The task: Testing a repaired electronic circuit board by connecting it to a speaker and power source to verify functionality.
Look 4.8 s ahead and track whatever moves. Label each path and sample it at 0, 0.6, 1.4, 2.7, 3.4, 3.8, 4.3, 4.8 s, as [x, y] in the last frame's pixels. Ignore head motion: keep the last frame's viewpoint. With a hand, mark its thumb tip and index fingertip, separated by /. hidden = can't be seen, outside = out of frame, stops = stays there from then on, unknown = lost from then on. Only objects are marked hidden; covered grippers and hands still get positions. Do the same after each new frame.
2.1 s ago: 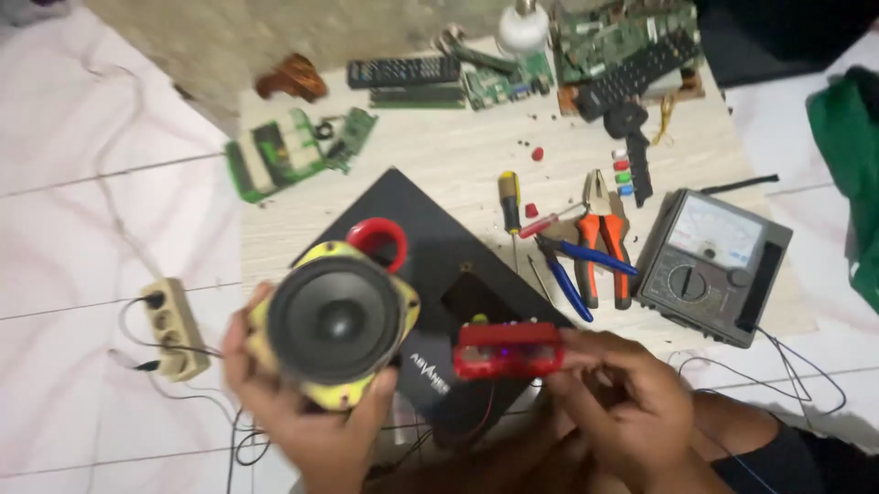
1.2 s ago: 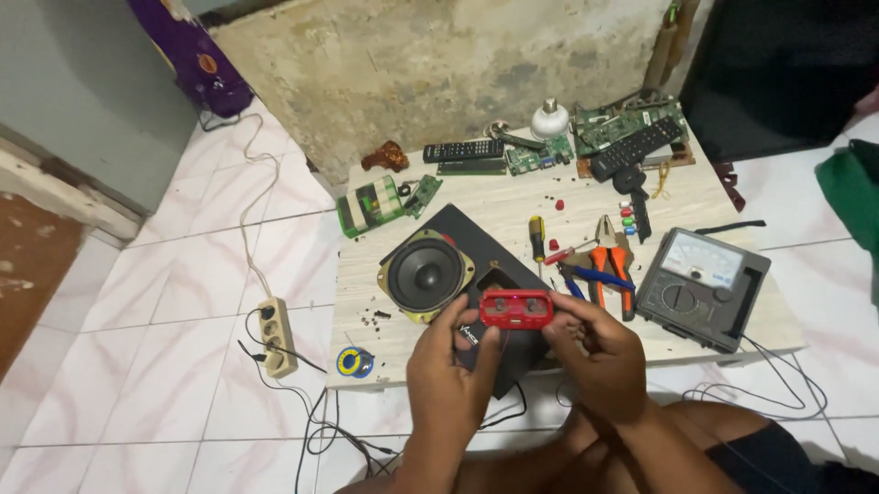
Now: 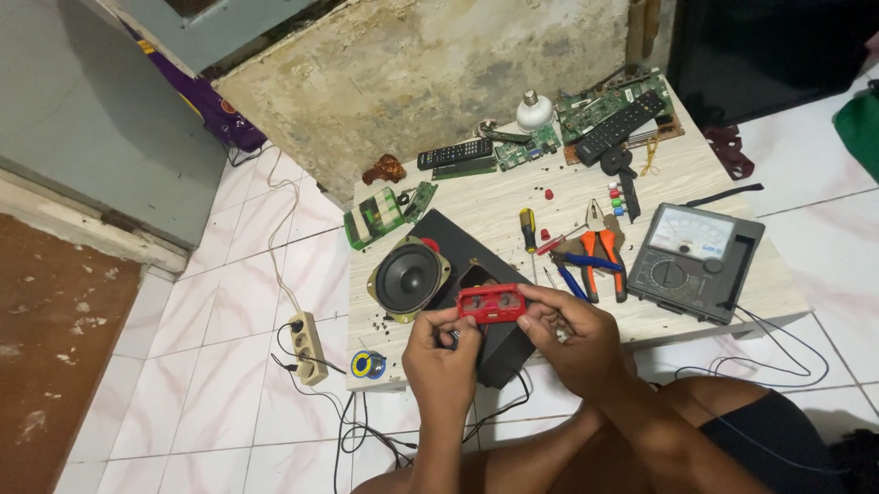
red control panel with circuit board: [490, 303] [490, 303] [497, 286] [496, 282] [497, 282] [493, 287] [491, 294] [503, 307]
left hand: [471, 324]/[463, 318] [467, 326]/[457, 310] [462, 303]/[457, 284] [470, 299]/[461, 274] [469, 300]/[462, 272] [459, 304]/[458, 279] [430, 315]/[438, 293] [290, 411]/[292, 395]
right hand: [524, 328]/[522, 291] [525, 332]/[522, 286] [533, 283]/[527, 272] [529, 273]/[524, 280] [533, 281]/[527, 274] [532, 284]/[526, 274] [530, 279]/[525, 275] [558, 305]/[552, 294]

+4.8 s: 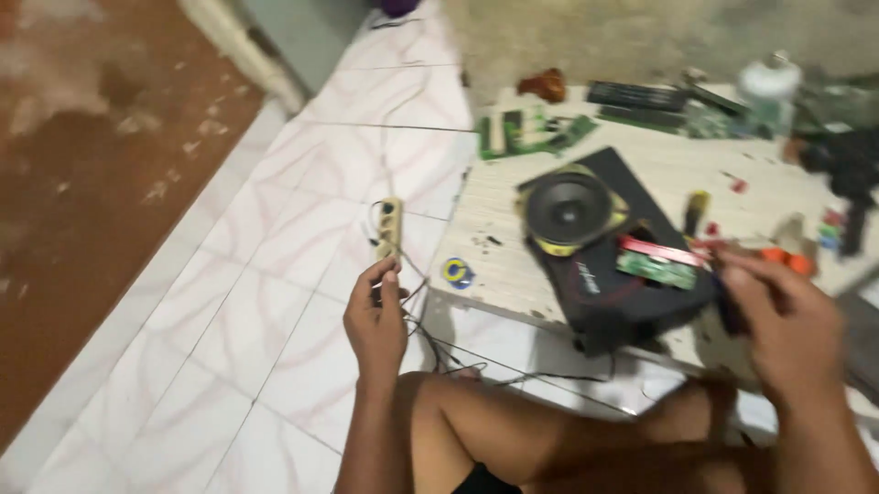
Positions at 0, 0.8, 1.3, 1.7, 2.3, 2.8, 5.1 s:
red control panel with circuit board: [659, 261] [659, 261] [651, 258] [679, 252] [689, 255] [688, 257] [619, 329]
left hand: [391, 278]/[394, 263] [414, 320]/[417, 307] [597, 269]/[605, 234] [646, 241]/[651, 215] [694, 251]/[693, 240] [683, 268]/[694, 248] [569, 328]/[577, 316]
right hand: [737, 281]/[729, 266] [739, 291]/[727, 284] [699, 273]/[696, 263] [677, 305]/[679, 289] [682, 324]/[701, 319] [699, 333]/[713, 319] [725, 318]/[743, 288]

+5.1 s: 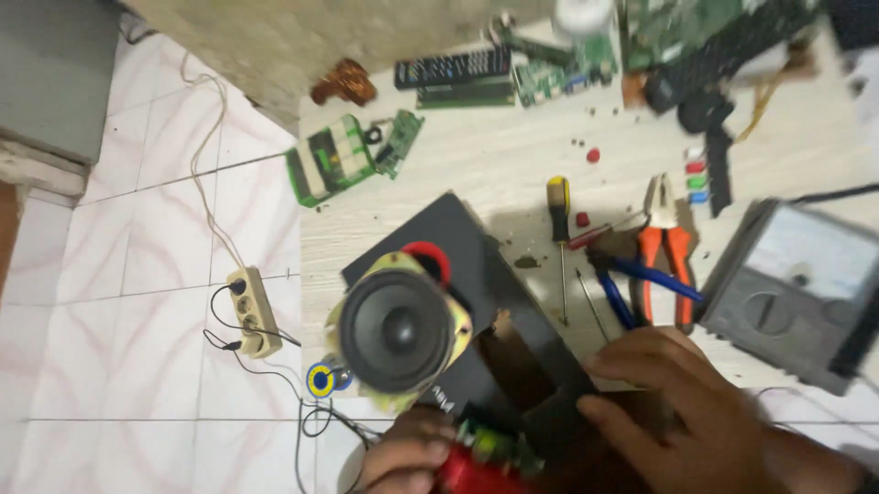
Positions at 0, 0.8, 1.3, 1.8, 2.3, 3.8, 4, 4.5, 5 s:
red control panel with circuit board: [483, 464] [529, 402] [514, 399] [514, 399] [514, 399] [525, 483] [517, 482] [503, 471] [455, 425]
left hand: outside/[427, 480] [406, 375]/[422, 356] [442, 345]/[433, 349] [441, 350]/[451, 345] [409, 377]/[420, 384] outside outside [481, 482]/[482, 491] [440, 456]/[421, 432]
right hand: [589, 410]/[596, 371] [566, 434]/[575, 416] [546, 407]/[539, 379] [476, 375]/[471, 349] [482, 361]/[482, 361] [548, 390]/[536, 378] [550, 386]/[535, 376] [551, 385]/[534, 377] [562, 398]/[548, 385]

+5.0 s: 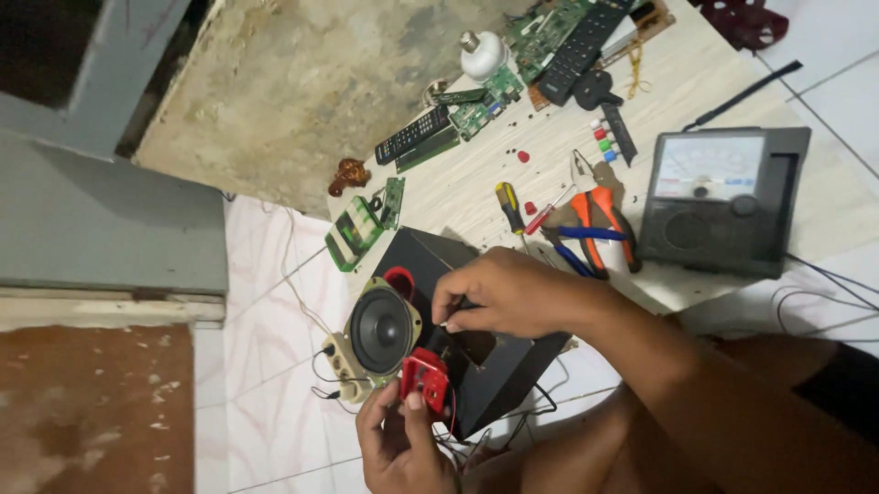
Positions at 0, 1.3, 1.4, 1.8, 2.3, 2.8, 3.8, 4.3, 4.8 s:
red control panel with circuit board: [426, 380] [433, 368] [424, 361] [409, 360] [425, 361] [422, 332] [440, 299] [439, 304] [454, 288]
left hand: [414, 401]/[397, 389] [429, 393]/[397, 364] [419, 388]/[390, 363] [402, 386]/[381, 365] [415, 384]/[400, 365] [403, 356]/[388, 338] [443, 371]/[434, 352] [444, 361]/[439, 352] [437, 368]/[437, 357]
right hand: [460, 329]/[448, 324] [480, 323]/[455, 320] [480, 320]/[462, 316] [466, 321]/[460, 312] [471, 330]/[445, 327] [472, 347]/[451, 304] [461, 332]/[435, 276] [459, 328]/[437, 284] [458, 293]/[454, 278]

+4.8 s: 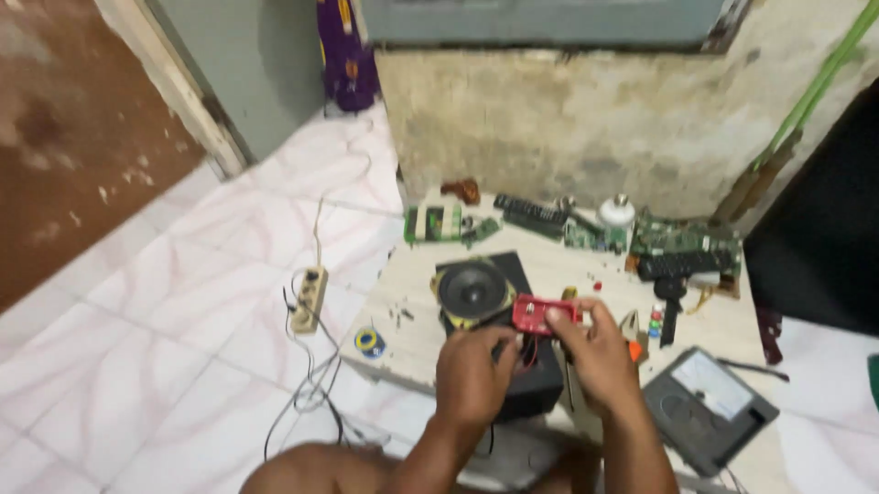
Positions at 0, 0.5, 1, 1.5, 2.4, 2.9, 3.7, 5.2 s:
red control panel with circuit board: [545, 316] [553, 316] [572, 333] [570, 340] [572, 355] [563, 354] [565, 347] [568, 345]
left hand: [512, 349]/[512, 343] [506, 349]/[508, 344] [503, 346]/[507, 341] [500, 340]/[502, 348] [511, 347]/[505, 347] [498, 345]/[491, 340] [490, 340]/[483, 332] [492, 341]/[484, 329]
right hand: [561, 319]/[561, 309] [564, 317]/[575, 324] [594, 330]/[585, 332] [589, 334]/[585, 351] [584, 367]/[582, 340] [574, 371]/[574, 346] [581, 367]/[576, 346] [589, 361]/[572, 343]

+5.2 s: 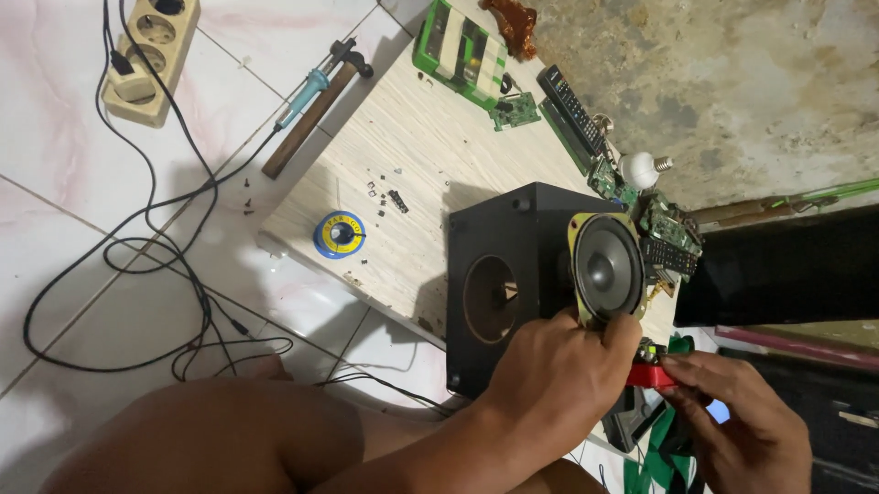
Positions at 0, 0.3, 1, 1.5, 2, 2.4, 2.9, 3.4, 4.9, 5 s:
left hand: [607, 349]/[612, 333] [605, 353]/[611, 340] [604, 347]/[607, 331] [603, 347]/[613, 304] [604, 347]/[613, 318] [610, 346]/[608, 339] [610, 352]/[614, 335] [611, 352]/[610, 348] [595, 369]/[596, 364] [596, 368]/[599, 365]
right hand: [673, 406]/[667, 379] [684, 422]/[667, 379] [670, 395]/[668, 366] [672, 394]/[671, 368] [673, 402]/[668, 373] [645, 405]/[653, 361] [646, 413]/[656, 365] [652, 410]/[655, 370] [658, 381]/[644, 345] [658, 381]/[645, 345]

